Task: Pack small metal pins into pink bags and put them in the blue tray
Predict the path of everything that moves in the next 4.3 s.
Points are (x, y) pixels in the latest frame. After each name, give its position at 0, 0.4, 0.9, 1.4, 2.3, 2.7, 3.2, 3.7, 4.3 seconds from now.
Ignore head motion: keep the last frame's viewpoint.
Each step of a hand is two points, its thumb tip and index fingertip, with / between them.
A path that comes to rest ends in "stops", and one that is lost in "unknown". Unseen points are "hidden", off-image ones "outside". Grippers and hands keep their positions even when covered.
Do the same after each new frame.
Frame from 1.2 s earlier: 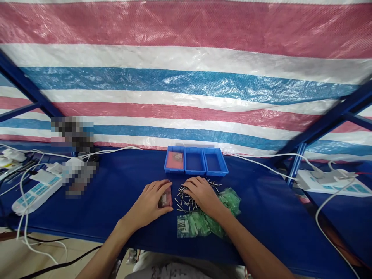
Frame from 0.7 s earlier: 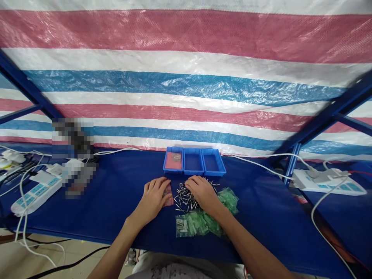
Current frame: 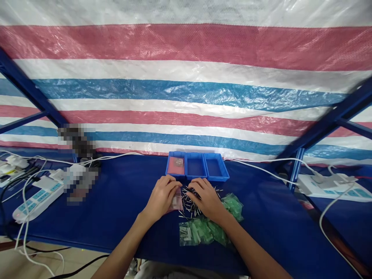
small pink plastic bag with metal pins: (176, 199) (188, 185) (192, 180) (192, 179) (192, 183) (194, 177) (193, 181) (192, 184) (194, 175)
left hand: (177, 186)/(182, 186) (188, 182)/(186, 168) (187, 182)/(186, 185) (182, 182)/(187, 173) (185, 181)/(186, 188) (182, 183)/(190, 177) (185, 184)/(188, 180) (184, 181)/(185, 188) (181, 182)/(190, 177)
right hand: (189, 192)/(187, 189) (195, 186)/(191, 186) (199, 181)/(198, 182) (204, 178)/(199, 176) (200, 179)/(199, 177) stops

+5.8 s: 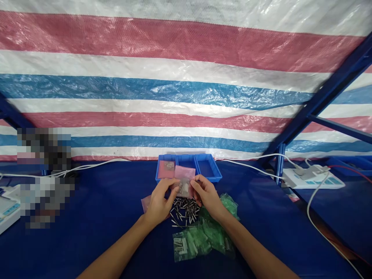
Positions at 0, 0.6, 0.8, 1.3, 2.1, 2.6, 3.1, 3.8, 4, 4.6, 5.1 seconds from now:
small pink plastic bag with metal pins: (184, 181) (167, 168) stops
left hand: (178, 189)/(180, 182) (165, 175)/(166, 168) (165, 176)/(167, 169) (165, 176)/(166, 169) (173, 182)/(174, 174) stops
right hand: (191, 180)/(193, 185) (195, 177)/(194, 176) (194, 178)/(193, 178) (192, 180)/(191, 182) (191, 183)/(189, 186) (185, 192)/(184, 192) (186, 191)/(184, 192) (187, 189)/(185, 192) (184, 192)/(184, 191) (181, 202)/(178, 194) (185, 196)/(181, 194)

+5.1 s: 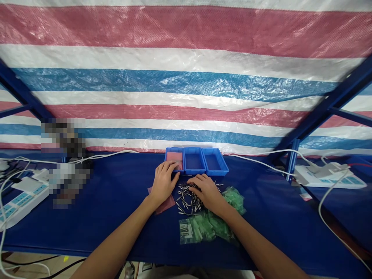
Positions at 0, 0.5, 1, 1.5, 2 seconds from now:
right hand: (191, 186)/(187, 185) (195, 179)/(191, 181) stops

